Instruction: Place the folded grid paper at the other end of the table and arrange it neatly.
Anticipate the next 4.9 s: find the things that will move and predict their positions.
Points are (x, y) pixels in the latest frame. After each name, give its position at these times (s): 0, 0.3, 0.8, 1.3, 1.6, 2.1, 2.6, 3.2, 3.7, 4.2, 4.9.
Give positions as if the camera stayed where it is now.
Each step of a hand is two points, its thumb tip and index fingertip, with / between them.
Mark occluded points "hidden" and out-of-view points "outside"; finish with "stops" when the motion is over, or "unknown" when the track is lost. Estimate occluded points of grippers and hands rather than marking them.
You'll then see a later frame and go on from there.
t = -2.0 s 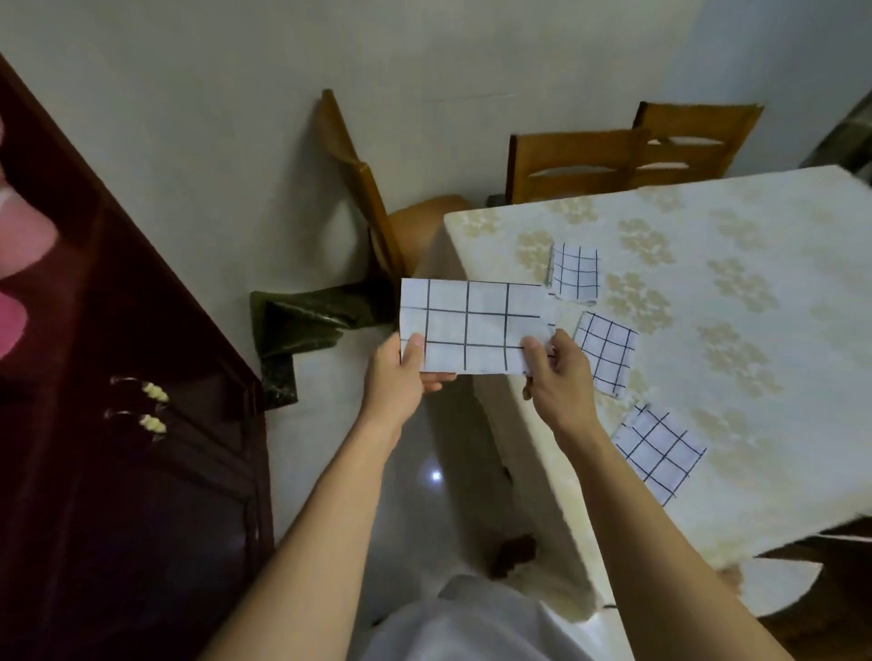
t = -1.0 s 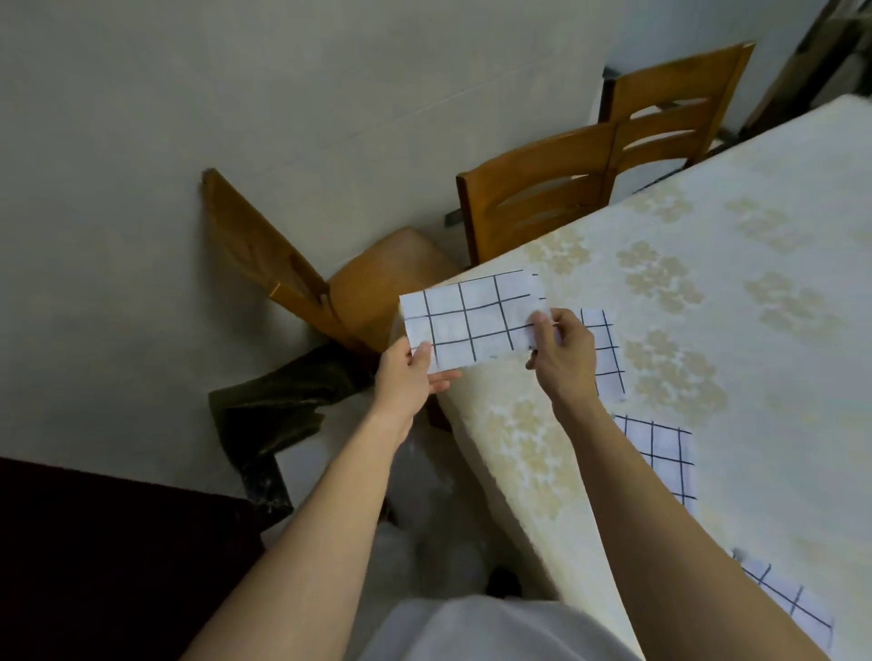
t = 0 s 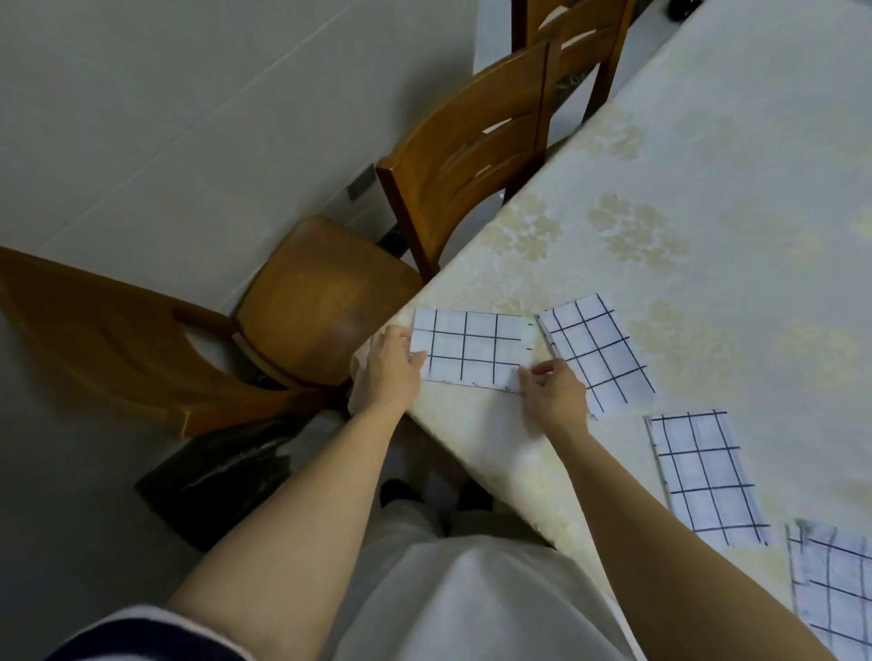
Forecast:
folded white grid paper: (470, 349) (472, 347) (471, 347) (473, 347) (470, 336) (475, 335) (477, 329) (472, 334) stops
folded white grid paper: (597, 354) (597, 354) (597, 354) (597, 354) (597, 354) (597, 354) (597, 354) (597, 354) (598, 350) (583, 352) (563, 389)
left hand: (420, 351)/(409, 336) (423, 349)/(406, 322) (458, 356)/(441, 309) (448, 320)/(452, 302) (441, 328)/(437, 308) (423, 325)/(433, 311) (463, 344)/(451, 299) (482, 366)/(445, 308) (585, 391)/(567, 368) (566, 378)/(560, 391) (529, 394)/(521, 371)
right hand: (524, 366)/(537, 372) (520, 371)/(534, 371) (496, 367)/(504, 330) (485, 394)/(488, 379) (496, 366)/(501, 350) (473, 387)/(485, 347) (472, 346)/(470, 311) (515, 317)/(536, 276) (579, 418)/(594, 389) (614, 388)/(627, 363) (584, 414)/(598, 412)

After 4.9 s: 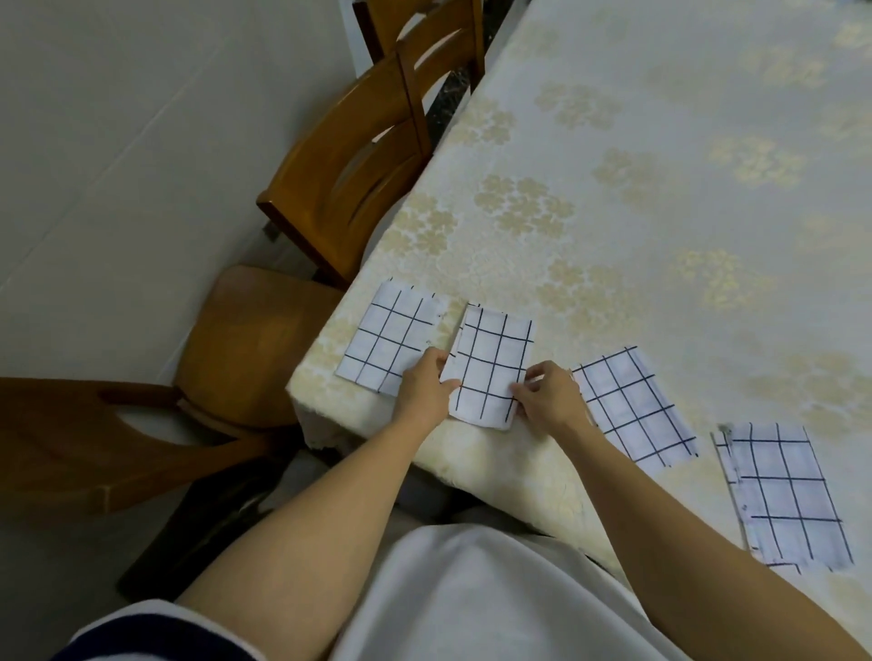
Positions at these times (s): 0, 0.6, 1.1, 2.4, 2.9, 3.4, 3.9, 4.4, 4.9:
folded white grid paper: (635, 410) (635, 410) (635, 410) (635, 410) (635, 410) (627, 406) (608, 422) (586, 402) (580, 401)
left hand: (456, 379)/(445, 359) (495, 408)/(466, 351) (503, 409)/(465, 349) (505, 425)/(479, 353) (525, 420)/(506, 357) (617, 458)/(604, 404) (583, 440)/(563, 385) (600, 444)/(557, 401) (584, 425)/(546, 388)
right hand: (511, 383)/(525, 378) (487, 374)/(480, 345) (483, 368)/(465, 336) (491, 362)/(486, 326) (527, 376)/(531, 334) (633, 429)/(640, 399) (630, 435)/(618, 418) (606, 433)/(601, 402) (597, 403)/(591, 366)

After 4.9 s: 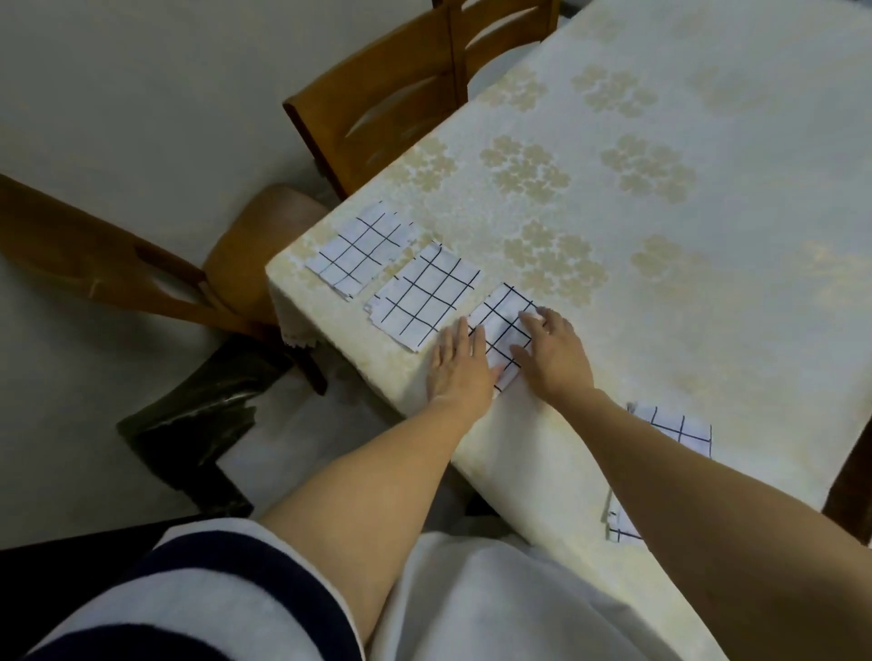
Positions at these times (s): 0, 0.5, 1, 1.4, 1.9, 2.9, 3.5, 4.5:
folded white grid paper: (664, 457) (664, 457) (664, 457) (664, 457) (656, 476) (587, 404) (588, 410) (582, 410)
left hand: (495, 361)/(475, 321) (512, 388)/(475, 331) (512, 391)/(473, 333) (576, 408)/(559, 359) (633, 495)/(608, 449) (589, 448)/(580, 404) (603, 454)/(556, 392) (450, 369)/(427, 333)
right hand: (516, 346)/(524, 316) (499, 351)/(492, 313) (510, 337)/(518, 298) (598, 356)/(619, 323) (687, 504)/(694, 495) (618, 432)/(626, 457) (583, 409)/(567, 375) (470, 371)/(474, 329)

